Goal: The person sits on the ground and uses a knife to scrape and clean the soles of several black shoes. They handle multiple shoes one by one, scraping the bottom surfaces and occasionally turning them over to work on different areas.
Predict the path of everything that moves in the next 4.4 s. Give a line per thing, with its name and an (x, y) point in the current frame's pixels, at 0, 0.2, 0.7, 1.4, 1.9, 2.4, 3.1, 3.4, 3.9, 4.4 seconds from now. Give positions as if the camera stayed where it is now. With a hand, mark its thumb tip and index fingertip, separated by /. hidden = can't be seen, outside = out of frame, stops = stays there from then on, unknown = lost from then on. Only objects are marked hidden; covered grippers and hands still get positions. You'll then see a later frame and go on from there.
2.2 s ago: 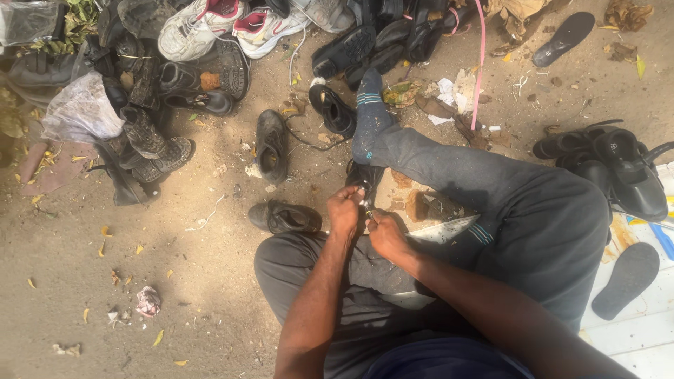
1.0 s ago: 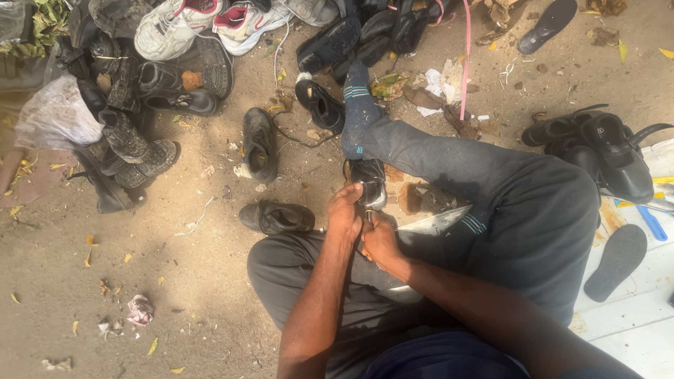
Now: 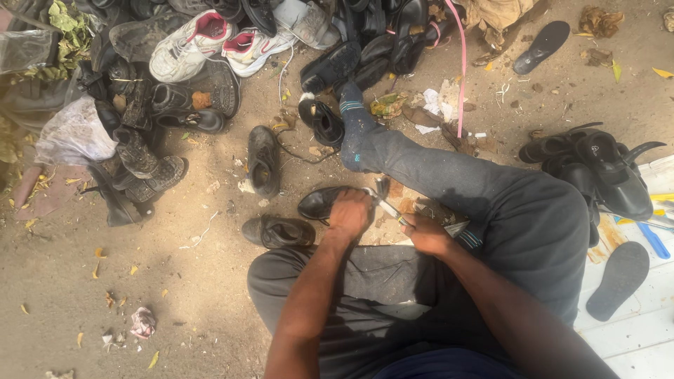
knife with yellow handle: (391, 211) (387, 205) (384, 207) (367, 206) (355, 197) (379, 195) (366, 192) (361, 189) (356, 207) (387, 242)
shiny black shoe: (326, 204) (324, 201) (321, 198) (323, 199) (328, 194) (343, 188) (339, 186) (334, 186) (330, 186) (347, 175)
left hand: (368, 206)/(367, 203) (369, 194)/(366, 190) (364, 190)/(364, 189) (356, 181)/(356, 180) (339, 173)/(340, 172) (365, 180)/(353, 172) (353, 179)/(351, 180) (348, 178)/(342, 176) (338, 178)/(334, 174) (367, 198)/(341, 171)
right hand: (402, 224)/(404, 217) (395, 216)/(394, 209) (397, 220)/(398, 213) (369, 213)/(373, 210) (363, 217)/(367, 213) (383, 208)/(385, 196) (377, 212)/(379, 204) (371, 210)/(376, 209) (364, 230)/(366, 218) (399, 256)/(401, 247)

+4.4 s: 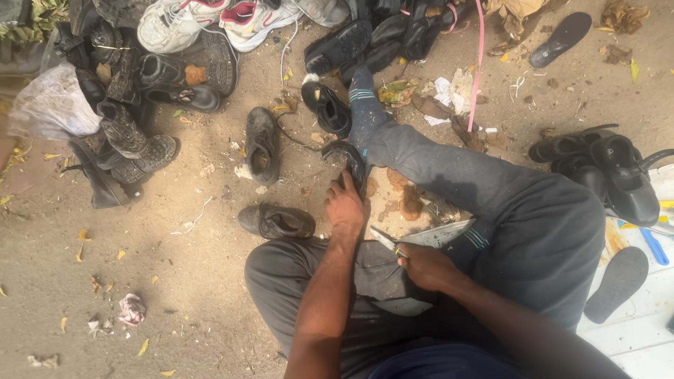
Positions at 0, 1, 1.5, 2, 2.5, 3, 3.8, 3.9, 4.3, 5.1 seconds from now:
knife with yellow handle: (386, 242) (372, 232) (375, 209) (363, 209) (357, 181) (359, 185) (391, 230) (395, 236) (344, 180) (340, 184)
shiny black shoe: (347, 172) (349, 172) (350, 174) (345, 181) (333, 191) (335, 192) (322, 211) (321, 223) (311, 205) (355, 222)
left hand: (366, 195)/(340, 168) (354, 176)/(344, 174) (347, 173)/(349, 178) (329, 180)/(337, 180) (344, 181)/(330, 174) (340, 180)/(337, 178) (329, 195)/(322, 192) (321, 206)/(314, 202) (304, 200)/(295, 201) (333, 199)/(333, 191)
right hand: (398, 257)/(399, 247) (380, 245)/(380, 237) (375, 234)/(379, 230) (366, 233)/(373, 223) (373, 200)/(369, 181) (373, 200)/(370, 187) (389, 230)/(388, 230) (408, 241)/(409, 243) (363, 197)/(356, 180) (361, 208)/(366, 198)

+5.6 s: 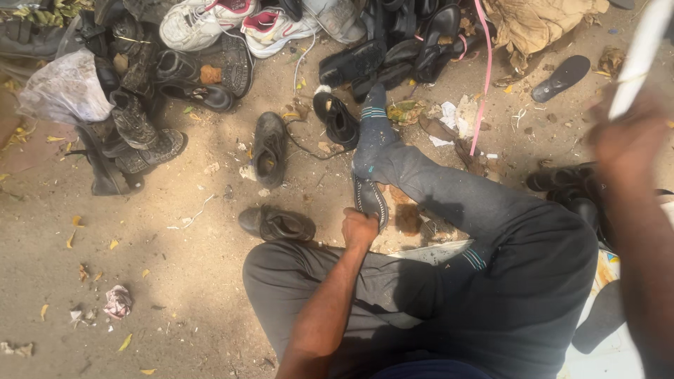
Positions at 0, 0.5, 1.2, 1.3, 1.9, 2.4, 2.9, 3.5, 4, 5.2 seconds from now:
knife with yellow handle: (638, 63) (449, 180) (402, 200) (409, 185) (405, 204) (359, 197) (360, 201) (347, 187) (355, 199) (387, 226)
dusty black lace-up shoe: (270, 149) (270, 149) (290, 153) (316, 171) (346, 193) (351, 188) (348, 188) (347, 184) (347, 182) (379, 193)
black stitched shoe sole: (370, 200) (325, 211) hidden hidden hidden hidden hidden hidden hidden hidden
left hand: (374, 213)/(356, 214) (281, 203)/(291, 204) (294, 176)/(294, 173) (311, 200)/(311, 194) (343, 210)/(341, 203) (353, 206)/(351, 201) (351, 202)/(351, 201) (347, 204)/(348, 196) (343, 199)/(342, 192) (385, 205)/(383, 201)
right hand: (450, 161)/(454, 151) (441, 208)/(446, 199) (410, 222)/(413, 217) (410, 211)/(415, 206) (414, 227)/(414, 221) (382, 213)/(381, 207) (380, 215)/(385, 214) (371, 211)/(371, 205) (373, 220)/(372, 219) (390, 240)/(392, 238)

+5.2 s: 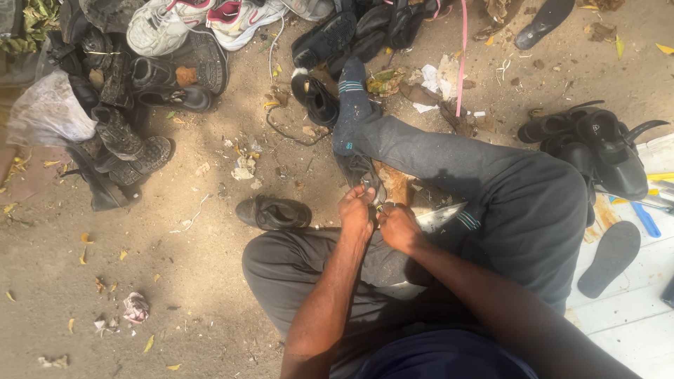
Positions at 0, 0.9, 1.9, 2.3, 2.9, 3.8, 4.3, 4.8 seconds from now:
knife with yellow handle: (377, 210) (373, 212) (383, 190) (376, 194) (378, 188) (372, 210) (385, 211) (387, 205)
dusty black lace-up shoe: (361, 179) (366, 181) (328, 197) (329, 196) (348, 188) (348, 192) (352, 173) (354, 169)
left hand: (371, 190)/(369, 186) (372, 187)/(371, 181) (370, 182)/(366, 177) (366, 175)/(365, 173) (371, 175)/(366, 175) (357, 177)/(355, 172) (360, 163)/(361, 164) (373, 182)/(363, 192)
right hand: (381, 223)/(383, 221) (372, 222)/(365, 221) (389, 201)/(389, 197) (384, 208)/(385, 203) (382, 194)/(382, 194) (377, 220)/(378, 220) (388, 228)/(391, 224) (388, 214)/(393, 205)

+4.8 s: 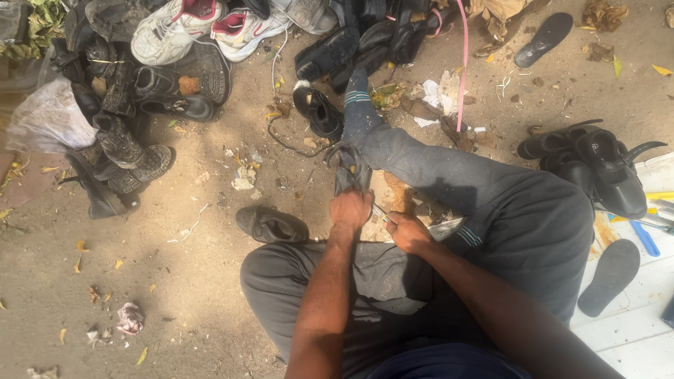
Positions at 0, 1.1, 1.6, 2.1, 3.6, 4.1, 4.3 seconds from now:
knife with yellow handle: (383, 213) (383, 231) (376, 235) (369, 222) (360, 218) (388, 229) (376, 207)
dusty black lace-up shoe: (351, 177) (354, 182) (352, 182) (334, 191) (318, 206) (284, 228) (300, 200)
left hand: (369, 190)/(359, 199) (363, 185)/(359, 196) (353, 184)/(351, 191) (325, 195)/(322, 194) (325, 183)/(324, 189) (283, 204)/(281, 206) (312, 173)/(287, 167)
right hand: (384, 222)/(389, 212) (380, 245)/(383, 249) (371, 245)/(368, 251) (371, 243)/(372, 243) (373, 230)/(363, 214) (409, 242)/(401, 227) (393, 218)/(384, 208)

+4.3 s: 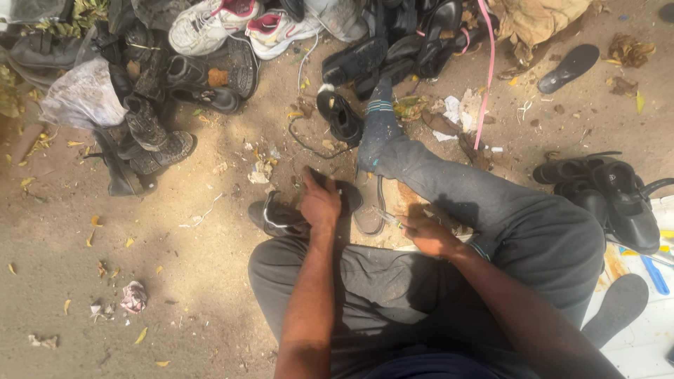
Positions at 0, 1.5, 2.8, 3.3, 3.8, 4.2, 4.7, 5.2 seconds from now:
knife with yellow handle: (390, 218) (612, 64) (406, 186) (391, 204) (359, 188) (360, 189) (366, 197) (373, 206)
worn black shoe: (269, 216) (269, 216) (328, 196) (348, 187) stops
left hand: (332, 177)/(306, 168) (358, 204)/(352, 209) (338, 222)/(332, 215) (353, 197)/(352, 187) (355, 201)/(356, 195) (353, 202)/(355, 196) (351, 198)/(352, 194) (350, 195)/(349, 192)
right hand: (406, 231)/(397, 220) (536, 129)/(541, 126) (412, 210)/(419, 210) (410, 220)/(411, 223) (378, 203)/(379, 195) (378, 209)/(386, 212) (373, 209)/(381, 203) (376, 213)/(377, 208)

